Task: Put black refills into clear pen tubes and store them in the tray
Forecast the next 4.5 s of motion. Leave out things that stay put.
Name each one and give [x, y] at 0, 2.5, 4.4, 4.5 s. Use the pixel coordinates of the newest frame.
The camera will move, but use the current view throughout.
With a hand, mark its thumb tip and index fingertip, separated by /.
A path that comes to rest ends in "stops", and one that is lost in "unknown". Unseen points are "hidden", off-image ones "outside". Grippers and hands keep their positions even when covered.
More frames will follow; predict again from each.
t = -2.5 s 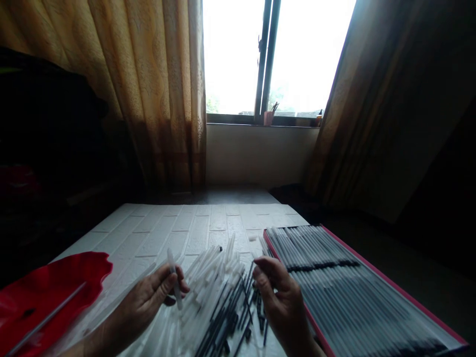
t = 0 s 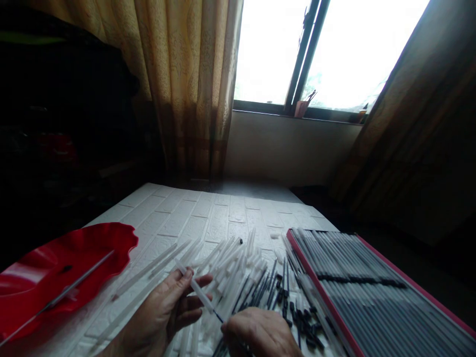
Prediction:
clear pen tube: [199, 292] hidden [199, 274] [199, 273]
right hand: [231, 340]/[222, 335] [268, 321]/[256, 315] [281, 251]/[276, 250] [273, 242]/[268, 243]

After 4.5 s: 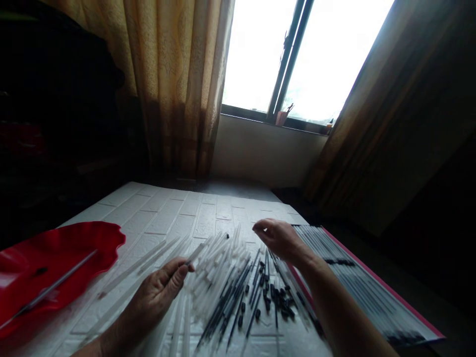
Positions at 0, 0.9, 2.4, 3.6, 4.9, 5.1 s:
clear pen tube: [192, 263] [188, 260] [192, 268] [209, 290] [210, 294] [208, 287]
right hand: [257, 233]/[252, 235] [254, 237]/[247, 236] [256, 286]/[251, 286] [225, 286]/[222, 286] [226, 278]/[242, 299] [227, 283]/[225, 283]

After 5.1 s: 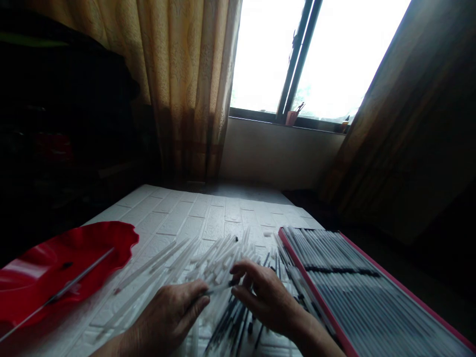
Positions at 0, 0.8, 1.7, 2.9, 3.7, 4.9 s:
clear pen tube: [216, 290] [217, 289] [216, 289] [220, 279] [236, 253] [225, 277]
left hand: [207, 300]/[206, 308] [205, 299]/[206, 304] [206, 299]/[210, 295] [207, 291]/[213, 278] [194, 256]/[198, 255] [209, 274]/[209, 279]
right hand: [235, 287]/[233, 286] [235, 286]/[235, 290] [236, 284]/[243, 299] [238, 271]/[232, 276] [264, 248]/[259, 251] [242, 286]/[244, 302]

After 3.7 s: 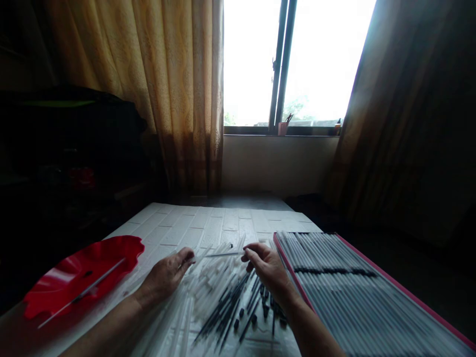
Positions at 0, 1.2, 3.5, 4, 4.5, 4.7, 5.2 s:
clear pen tube: [222, 255] [212, 276] hidden hidden hidden hidden hidden
left hand: [189, 260]/[193, 260] [196, 272]/[200, 279] unknown
right hand: [244, 249]/[243, 253] [225, 283]/[228, 299] [421, 320]/[408, 314] [346, 272]/[343, 271] [237, 251]/[231, 251] [232, 253]/[223, 254] [222, 254]/[223, 255]

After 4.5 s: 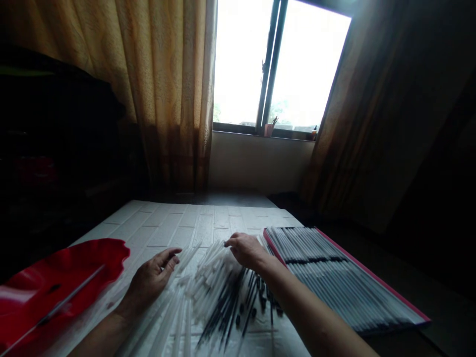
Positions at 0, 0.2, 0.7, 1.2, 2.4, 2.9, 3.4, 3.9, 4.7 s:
clear pen tube: [184, 259] [185, 260] [184, 261] [172, 265] [197, 277] [195, 279] [197, 275] [204, 291] [213, 297]
black pen refill: hidden hidden hidden hidden [237, 256] [220, 264] hidden hidden hidden
small black pen end plug: hidden hidden hidden hidden hidden hidden hidden [245, 289] [224, 295]
left hand: [177, 258]/[181, 252] [178, 258]/[182, 253] [184, 265]/[189, 257] [176, 252]/[180, 260] [198, 283]/[205, 277] [199, 282]/[206, 282] [196, 282]/[202, 275] [204, 298]/[214, 291] [210, 304]/[221, 298]
right hand: [233, 248]/[226, 249] [227, 250]/[218, 252] [220, 252]/[219, 253] [208, 317]/[200, 315] [225, 265]/[215, 267] [214, 270]/[206, 261] [268, 316]/[258, 321] [248, 295]/[243, 300] [228, 296]/[222, 298]

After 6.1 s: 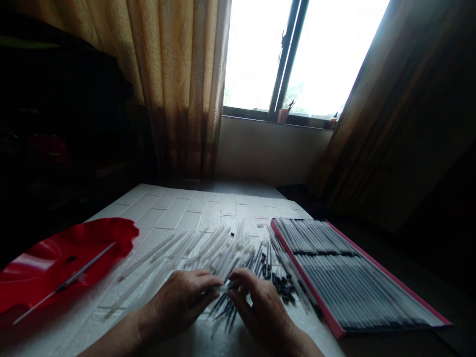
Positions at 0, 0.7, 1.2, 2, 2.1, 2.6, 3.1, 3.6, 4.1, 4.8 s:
clear pen tube: [220, 287] [222, 290] [222, 290] [224, 270] [224, 271] [249, 222] [244, 235] [238, 243] [234, 244] [232, 248]
small clear pen cap: hidden hidden hidden hidden hidden hidden [216, 254] [214, 240] [215, 241] [216, 246]
left hand: [217, 294]/[225, 292] [218, 294]/[224, 292] [218, 292]/[223, 290] [211, 272]/[211, 271] [213, 273]/[214, 271] [214, 256]/[215, 255] [212, 256]/[215, 255] [217, 243]/[214, 241] [216, 245]/[215, 243] [223, 248]/[220, 251]
right hand: [233, 290]/[229, 287] [237, 283]/[238, 301] [234, 288]/[236, 301] [241, 273]/[236, 278] [237, 280]/[231, 274] [260, 233]/[253, 230] [256, 239]/[250, 241] [253, 244]/[247, 247] [253, 246]/[246, 251] [249, 250]/[245, 256]

